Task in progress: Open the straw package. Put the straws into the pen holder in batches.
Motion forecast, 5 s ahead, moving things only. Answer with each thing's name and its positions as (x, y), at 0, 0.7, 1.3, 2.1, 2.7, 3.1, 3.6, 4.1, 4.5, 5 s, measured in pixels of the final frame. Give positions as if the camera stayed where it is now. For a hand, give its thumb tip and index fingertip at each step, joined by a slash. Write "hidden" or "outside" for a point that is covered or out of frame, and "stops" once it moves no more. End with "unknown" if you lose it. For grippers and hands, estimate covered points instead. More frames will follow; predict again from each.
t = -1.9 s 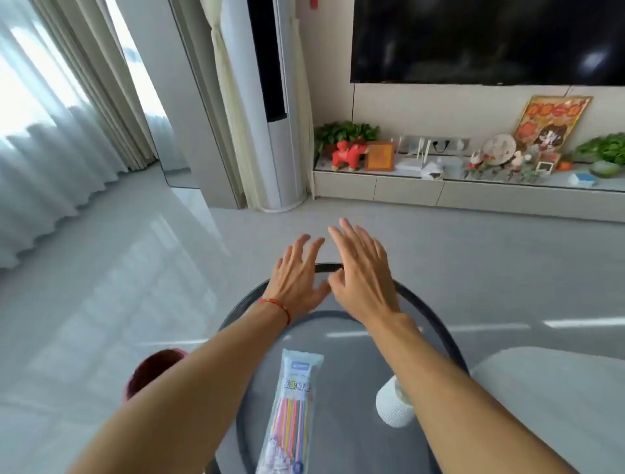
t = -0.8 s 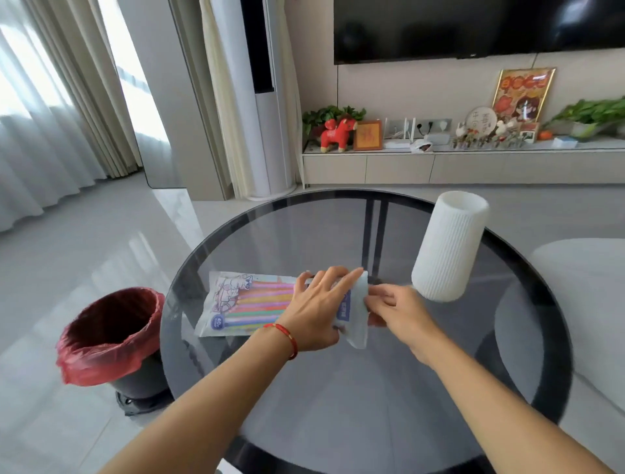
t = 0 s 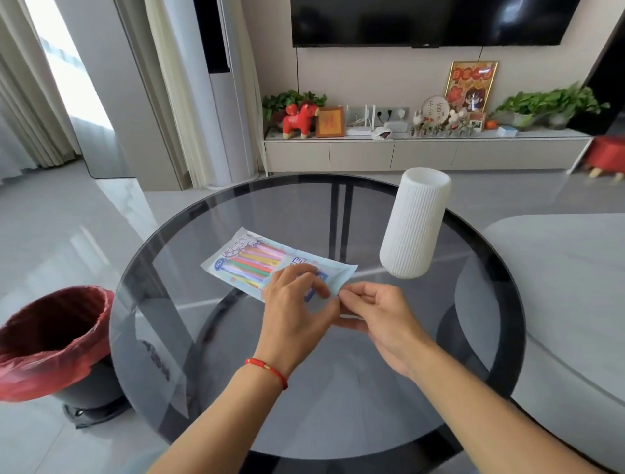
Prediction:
light blue plastic straw package: (278, 271) (263, 270) (270, 273) (267, 277) (227, 300) (228, 304) (223, 304) (214, 303) (219, 305) (205, 309)
bunch of pink, purple and green straws: hidden hidden hidden hidden hidden hidden (319, 289) (326, 282) (346, 281) (405, 273)
left hand: (338, 298)/(330, 299) (307, 299)/(306, 303) (307, 302)/(311, 299) (332, 350)/(326, 258) (304, 318)/(290, 272) (309, 331)/(293, 277) (286, 313)/(294, 284) (277, 301)/(290, 276) (280, 305)/(296, 280) (270, 306)/(284, 284)
right hand: (343, 294)/(333, 297) (322, 298)/(317, 304) (316, 298)/(325, 309) (334, 292)/(329, 289) (315, 300)/(317, 283) (308, 311)/(298, 304) (337, 281)/(345, 276) (370, 268)/(374, 268) (349, 269)/(345, 274) (394, 265)/(394, 274)

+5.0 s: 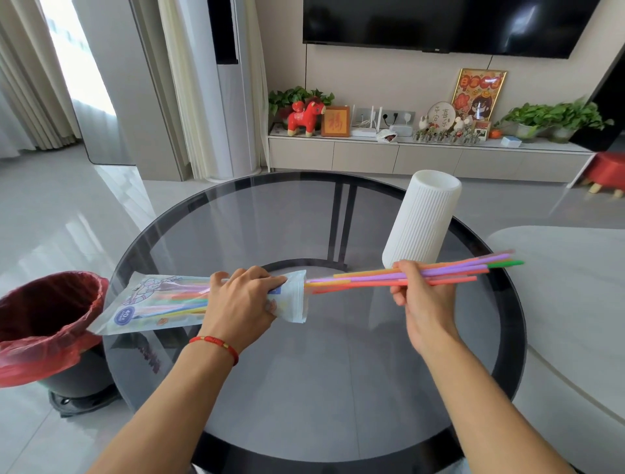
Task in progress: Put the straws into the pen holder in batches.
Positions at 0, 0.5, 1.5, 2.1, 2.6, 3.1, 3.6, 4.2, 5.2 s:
light blue plastic straw package: (203, 301) (193, 312) (189, 314) (193, 314) (194, 313) (194, 314) (196, 315) (195, 316) (221, 305)
bunch of pink, purple and green straws: (410, 276) (520, 232) (425, 227) (397, 207) (398, 220) (400, 246) (592, 106) (506, 135) (441, 179)
left hand: (270, 302)/(286, 281) (277, 316)/(282, 282) (281, 315)/(284, 281) (281, 315)/(284, 283) (282, 315)/(284, 284) (283, 317)/(285, 284) (285, 318)/(287, 282) (284, 317)/(287, 283) (302, 330)/(301, 267)
right hand: (399, 267)/(399, 276) (483, 223)/(478, 231) (402, 232)/(415, 202) (385, 195)/(381, 189) (374, 191)/(368, 210) (376, 225)/(371, 257) (567, 75)/(550, 126) (477, 127)/(457, 147) (323, 310)/(325, 288)

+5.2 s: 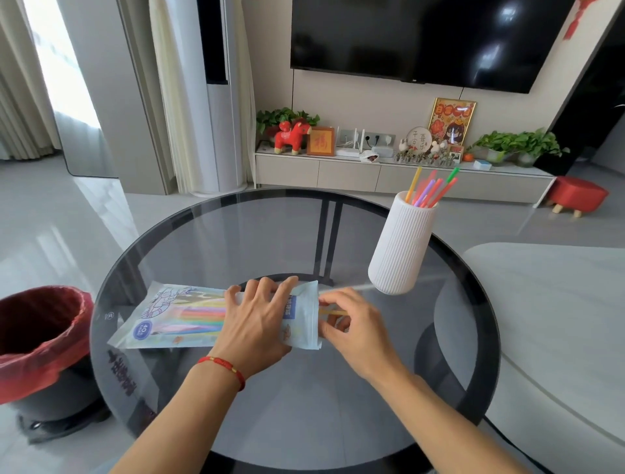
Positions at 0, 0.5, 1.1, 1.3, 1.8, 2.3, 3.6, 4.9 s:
light blue plastic straw package: (217, 316) (215, 316) (211, 314) (209, 314) (216, 315) (208, 315) (191, 330) (191, 330)
bunch of yellow, green and blue straws: hidden (320, 309) (322, 303) (330, 297) (355, 297) (394, 294) (414, 200) (358, 248)
left hand: (293, 341)/(292, 280) (279, 333)/(290, 291) (262, 320)/(292, 288) (261, 315)/(290, 285) (266, 320)/(297, 289) (262, 319)/(291, 289) (384, 265)/(365, 292) (360, 296)/(336, 319)
right hand: (314, 321)/(316, 300) (334, 309)/(329, 301) (353, 298)/(352, 297) (381, 280)/(376, 281) (366, 288)/(369, 290) (387, 282)/(389, 292) (352, 213)/(357, 227) (333, 200)/(341, 239)

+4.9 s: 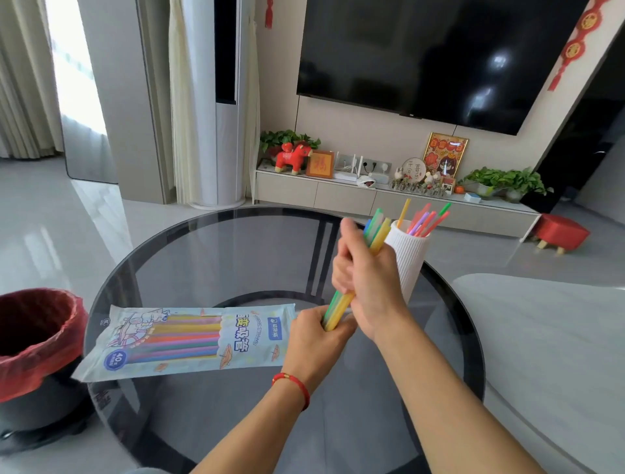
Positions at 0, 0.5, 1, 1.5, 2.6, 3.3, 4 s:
light blue plastic straw package: (190, 340) (190, 340) (190, 340) (190, 340) (212, 337) (212, 339) (211, 342)
bunch of yellow, green and blue straws: (355, 271) (492, 209) (498, 169) (418, 226) stops
bunch of purple, yellow and blue straws: hidden hidden hidden hidden hidden (323, 324) (337, 310)
left hand: (355, 317)/(331, 338) (349, 334)/(343, 298) (329, 321)/(325, 297) (320, 323)/(312, 297) (301, 361)/(296, 291) (280, 348)/(308, 306) (268, 336)/(313, 306)
right hand: (337, 224)/(342, 261) (481, 171)/(490, 208) (502, 133)/(499, 159) (420, 182)/(461, 159) (303, 337)/(298, 311) (320, 329)/(318, 315) (343, 293)/(336, 301)

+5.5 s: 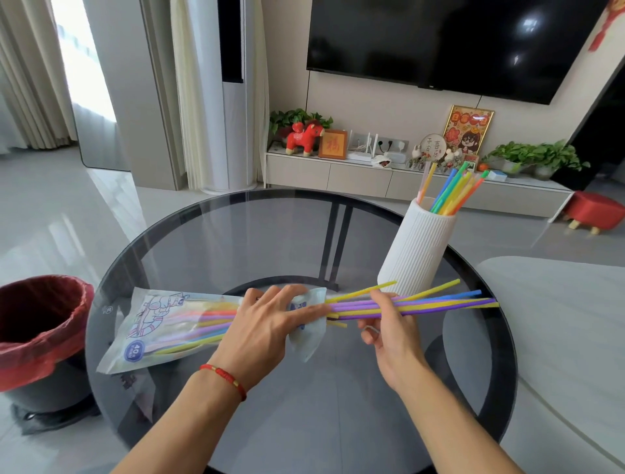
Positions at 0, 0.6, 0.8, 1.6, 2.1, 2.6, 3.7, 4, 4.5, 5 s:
light blue plastic straw package: (211, 325) (202, 328) (201, 329) (198, 330) (199, 330) (200, 331) (197, 333) (198, 333) (200, 333) (212, 332)
bunch of purple, yellow and blue straws: (391, 306) (487, 290) (534, 272) (404, 263) (396, 282) (403, 283) (502, 159) (439, 200) stops
left hand: (284, 323)/(328, 304) (272, 331)/(309, 285) (278, 335)/(312, 288) (284, 338)/(310, 294) (287, 338)/(312, 293) (287, 342)/(312, 296) (285, 346)/(310, 299) (288, 345)/(312, 297) (289, 342)/(307, 278) (297, 346)/(312, 283)
right hand: (369, 294)/(369, 300) (450, 270)/(442, 284) (485, 255)/(475, 272) (380, 275)/(392, 298) (383, 269)/(387, 288) (384, 243)/(385, 271) (485, 143)/(472, 158) (464, 149)/(527, 122) (431, 215)/(416, 217) (341, 317)/(333, 304)

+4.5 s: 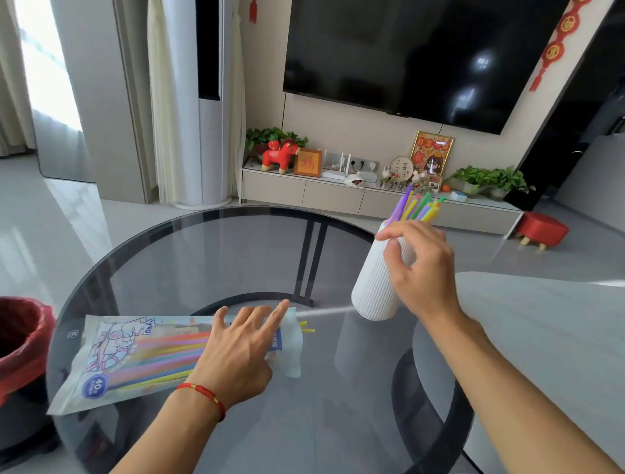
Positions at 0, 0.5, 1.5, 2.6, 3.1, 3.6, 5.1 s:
light blue plastic straw package: (176, 355) (188, 353) (183, 353) (191, 345) (171, 354) stops
bunch of orange, teal and yellow straws: hidden hidden (314, 327) (348, 319) (418, 302) (375, 285) (444, 184)
left hand: (266, 360)/(284, 296) (274, 364)/(289, 301) (259, 352)/(290, 314) (256, 339)/(298, 317) (242, 344)/(282, 320) (245, 344)/(284, 319) (249, 354)/(287, 326)
right hand: (398, 238)/(385, 239) (317, 334)/(309, 321) (335, 331)/(327, 318) (353, 302)/(345, 311) (410, 289)/(405, 298) (357, 285)/(363, 300) (420, 192)/(428, 202)

